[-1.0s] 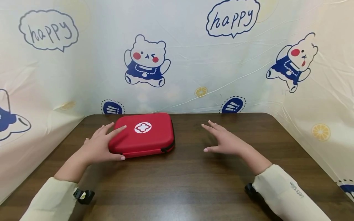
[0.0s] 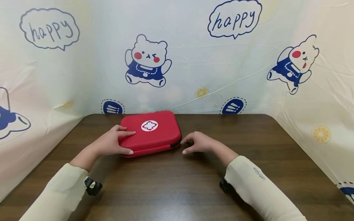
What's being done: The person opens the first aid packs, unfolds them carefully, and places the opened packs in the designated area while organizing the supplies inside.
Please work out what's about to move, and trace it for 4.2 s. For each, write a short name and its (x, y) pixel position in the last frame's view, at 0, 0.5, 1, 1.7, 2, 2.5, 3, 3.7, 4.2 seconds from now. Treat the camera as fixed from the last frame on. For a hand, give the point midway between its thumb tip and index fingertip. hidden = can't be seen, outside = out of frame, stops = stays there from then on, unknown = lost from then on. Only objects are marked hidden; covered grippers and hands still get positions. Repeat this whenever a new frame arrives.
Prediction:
red first aid case: (150, 133) (155, 130) (155, 130) (156, 131) (156, 131) (158, 136) stops
left hand: (128, 143) (136, 140) (136, 140) (151, 139) (150, 142) (146, 149) (140, 151) (143, 144) (149, 147)
right hand: (177, 149) (177, 145) (178, 144) (181, 140) (183, 141) (188, 136) (189, 139) (186, 147) (181, 149)

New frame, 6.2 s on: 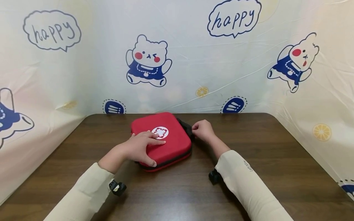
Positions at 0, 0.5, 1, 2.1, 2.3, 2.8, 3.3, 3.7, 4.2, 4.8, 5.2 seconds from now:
red first aid case: (161, 140) (162, 139) (157, 137) (158, 139) (158, 139) (158, 140) (162, 142) (161, 138) (163, 133) stops
left hand: (155, 154) (145, 152) (147, 142) (146, 147) (145, 148) (145, 149) (147, 150) (143, 147) (143, 137) (167, 145) (170, 142)
right hand: (187, 132) (190, 136) (180, 144) (189, 143) (190, 143) (190, 136) (190, 132) (191, 135) (188, 144) (184, 146) (184, 147)

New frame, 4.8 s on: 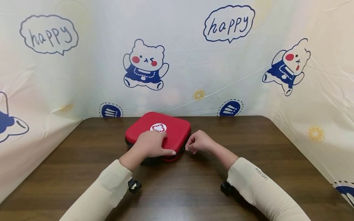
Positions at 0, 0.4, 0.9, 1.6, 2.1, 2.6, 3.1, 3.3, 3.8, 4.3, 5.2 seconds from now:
red first aid case: (159, 136) (158, 136) (158, 137) (162, 138) (166, 139) (170, 138) stops
left hand: (164, 147) (167, 145) (167, 146) (167, 148) (167, 151) (167, 151) (155, 150) (149, 144) (149, 142) (148, 137) (143, 138)
right hand: (182, 149) (182, 150) (184, 146) (194, 140) (197, 137) (197, 136) (188, 133) (187, 134) (189, 134) (183, 140) (167, 151)

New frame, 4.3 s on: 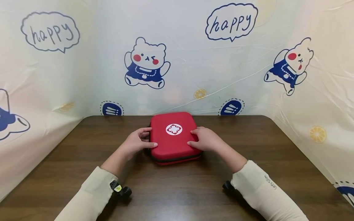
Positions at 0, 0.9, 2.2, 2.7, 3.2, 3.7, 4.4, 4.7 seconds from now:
red first aid case: (175, 138) (174, 137) (175, 135) (175, 134) (183, 134) (189, 136) (193, 137) (193, 138)
left hand: (149, 135) (144, 136) (139, 132) (147, 144) (144, 144) (144, 144) (140, 143) (138, 141)
right hand: (184, 139) (168, 150) (170, 138) (182, 134) (199, 121) (212, 114) (236, 119) (240, 130)

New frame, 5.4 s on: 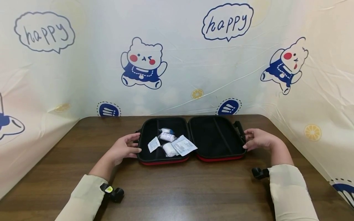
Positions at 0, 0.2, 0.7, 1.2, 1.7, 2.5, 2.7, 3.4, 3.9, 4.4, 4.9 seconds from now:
long flat white packet: (184, 145) (184, 145) (184, 145) (184, 145) (184, 145) (183, 146) (188, 144) (207, 139) (212, 134) (228, 123) (233, 122)
right hand: (239, 140) (239, 141) (241, 139) (223, 131) (204, 135) (187, 146) (192, 142) (209, 130) (214, 129) (230, 116) (234, 116)

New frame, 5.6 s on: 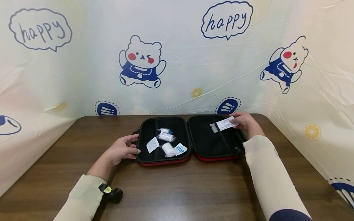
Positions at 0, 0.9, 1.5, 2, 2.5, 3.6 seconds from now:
long flat white packet: (223, 124) (217, 126) (209, 128) (202, 129) stops
right hand: (225, 118) (220, 122) (215, 125) (213, 125) (208, 121) (169, 126)

